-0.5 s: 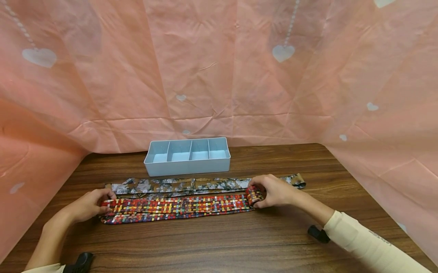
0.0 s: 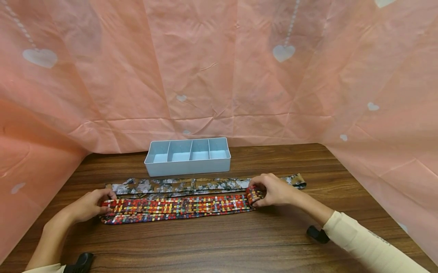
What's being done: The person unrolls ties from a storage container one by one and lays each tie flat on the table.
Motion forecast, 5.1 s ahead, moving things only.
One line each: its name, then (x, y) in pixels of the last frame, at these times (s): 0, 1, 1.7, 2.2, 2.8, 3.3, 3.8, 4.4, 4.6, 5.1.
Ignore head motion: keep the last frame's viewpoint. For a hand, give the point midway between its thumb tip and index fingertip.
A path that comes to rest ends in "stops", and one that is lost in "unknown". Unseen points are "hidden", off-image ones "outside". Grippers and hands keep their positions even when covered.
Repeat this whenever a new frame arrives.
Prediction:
right hand: (255, 198) (261, 192) (270, 192) (271, 197) (267, 198) (268, 196) (274, 194) (279, 197) (278, 197) (273, 195)

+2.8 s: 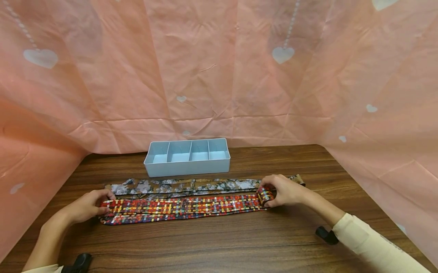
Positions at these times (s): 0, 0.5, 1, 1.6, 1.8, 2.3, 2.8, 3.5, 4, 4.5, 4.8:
right hand: (266, 198) (268, 197) (273, 195) (278, 197) (278, 197) (272, 196) (270, 199) (277, 196) (280, 195) (283, 198) (283, 199)

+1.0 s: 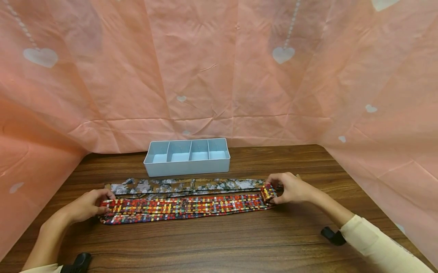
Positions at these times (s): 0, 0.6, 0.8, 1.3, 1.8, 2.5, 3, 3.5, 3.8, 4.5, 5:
right hand: (273, 195) (278, 197) (277, 197) (272, 196) (270, 198) (276, 196) (280, 195) (283, 198) (283, 199) (282, 198) (289, 192)

